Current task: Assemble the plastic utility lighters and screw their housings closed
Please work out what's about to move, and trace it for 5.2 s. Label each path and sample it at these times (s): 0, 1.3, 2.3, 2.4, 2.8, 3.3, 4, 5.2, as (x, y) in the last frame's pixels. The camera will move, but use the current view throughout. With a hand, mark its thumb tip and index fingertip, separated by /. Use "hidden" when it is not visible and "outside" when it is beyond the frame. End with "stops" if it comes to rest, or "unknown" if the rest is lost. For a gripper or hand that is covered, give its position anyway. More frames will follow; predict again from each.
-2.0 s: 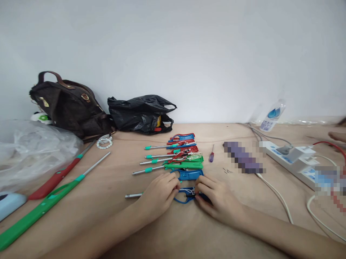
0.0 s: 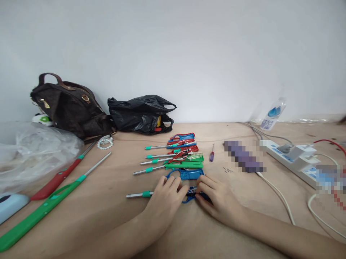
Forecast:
teal plastic trigger: hidden (178, 183) (179, 187) (178, 186) (182, 194) (186, 193) stops
left hand: (180, 191)/(182, 193) (172, 182)/(180, 183) (176, 184)/(180, 188) (174, 183)/(178, 188) (181, 189)/(182, 195) (185, 189)/(186, 193) stops

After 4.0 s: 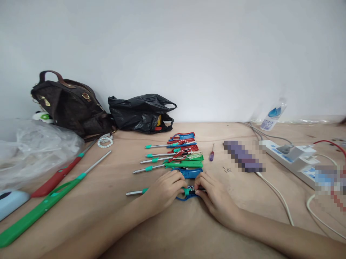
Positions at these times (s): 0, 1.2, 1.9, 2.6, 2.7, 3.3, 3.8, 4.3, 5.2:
blue utility lighter body with metal nozzle: (188, 192) (187, 192) (188, 190) (180, 189) stops
left hand: (185, 187)/(186, 192) (185, 189)/(185, 192) (182, 201)/(187, 196) (173, 182)/(176, 188) (174, 183)/(176, 189) (173, 183)/(178, 190) stops
right hand: (200, 187)/(198, 193) (198, 190)/(196, 195) (198, 198)/(195, 200) (198, 195)/(186, 189) (198, 195)/(186, 189) (199, 196)/(187, 191) (199, 196)/(189, 194) (199, 197)/(188, 192) (197, 199)/(189, 193)

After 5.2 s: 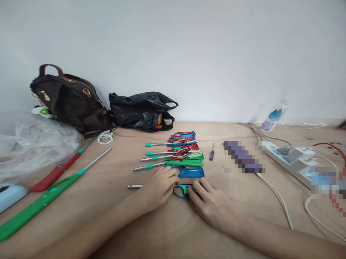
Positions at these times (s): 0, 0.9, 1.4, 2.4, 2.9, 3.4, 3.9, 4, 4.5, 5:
blue lighter housing cover: (187, 173) (187, 173) (187, 173) (189, 176) (190, 176) (190, 180) (187, 188) stops
left hand: (173, 183)/(178, 189) (170, 183)/(175, 188) (168, 183)/(168, 190) (166, 186)/(166, 192) (165, 187)/(165, 192) (166, 189)/(167, 190) (163, 191)/(171, 186) (163, 191)/(170, 188) (164, 190)/(169, 192) (166, 187)/(168, 191)
right hand: (196, 197)/(189, 192) (194, 196)/(187, 191) (194, 196)/(187, 190) (206, 172)/(200, 172) (211, 175)/(202, 174) (198, 182)/(197, 176) (192, 192)/(191, 183) (192, 193)/(191, 184) (193, 197)/(193, 188) (193, 196)/(193, 188)

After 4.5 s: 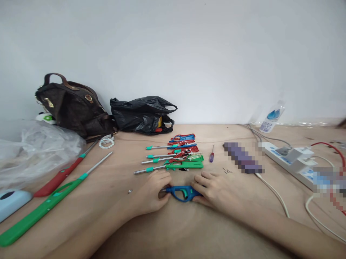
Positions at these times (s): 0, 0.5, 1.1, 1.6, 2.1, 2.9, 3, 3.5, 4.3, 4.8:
blue utility lighter body with metal nozzle: (180, 193) (180, 193) (180, 193) (180, 192) (180, 193) (180, 192) (180, 190) (190, 201) (191, 188) (189, 194)
blue lighter housing cover: (188, 191) (188, 192) (188, 191) (188, 190) (189, 191) (188, 189) (187, 188) (191, 201) (193, 188) (191, 194)
left hand: (165, 193)/(170, 194) (167, 190)/(169, 193) (167, 190)/(169, 193) (167, 190)/(168, 193) (169, 190)/(169, 194) (172, 192)/(174, 195) (171, 188)/(172, 192) (188, 201)/(189, 201) (175, 184)/(170, 188) (184, 192)/(176, 197)
right hand: (194, 199)/(194, 190) (194, 198)/(193, 190) (193, 198)/(192, 189) (194, 194)/(193, 187) (195, 197)/(194, 189) (195, 195)/(194, 191) (195, 195)/(195, 191) (186, 205)/(192, 203) (192, 191)/(195, 189) (190, 196)/(194, 196)

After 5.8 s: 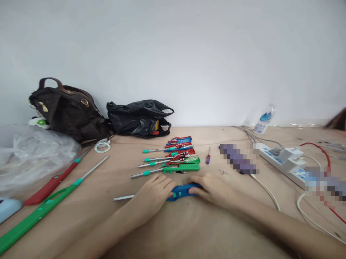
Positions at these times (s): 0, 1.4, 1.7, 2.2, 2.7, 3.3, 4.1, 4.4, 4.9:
small purple-handled screwdriver: (208, 158) (208, 158) (208, 158) (208, 158) (208, 158) (208, 158) (213, 153) (200, 170) (200, 170)
left hand: (173, 191)/(175, 191) (174, 198)/(185, 197) (174, 198)/(183, 198) (174, 198)/(182, 200) (174, 199)/(181, 199) (175, 199)/(182, 200) stops
right hand: (189, 189)/(192, 189) (192, 181)/(194, 185) (188, 186)/(191, 191) (187, 187)/(190, 192) (189, 188)/(192, 193) (192, 192)/(191, 192) (217, 149)/(214, 148) (205, 165)/(201, 165) (205, 165)/(200, 166)

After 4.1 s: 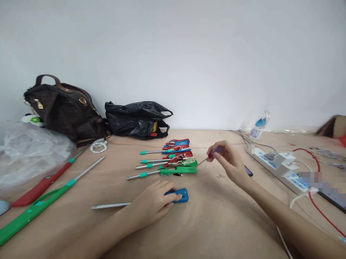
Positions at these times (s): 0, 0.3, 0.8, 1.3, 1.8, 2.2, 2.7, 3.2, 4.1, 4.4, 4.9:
small purple-handled screwdriver: (211, 156) (199, 173) (198, 173) (198, 174) (197, 174) (188, 175) (184, 180) (186, 182) (185, 189) (185, 183) (186, 184)
right hand: (215, 153)/(213, 151) (203, 168)/(200, 168) (203, 168)/(198, 169) (203, 168)/(198, 168) (200, 170)/(196, 170) (187, 173)/(186, 176) (182, 172)/(181, 172) (182, 175)/(186, 175) (179, 182)/(185, 179) (178, 177)/(181, 175) (177, 177)/(186, 174)

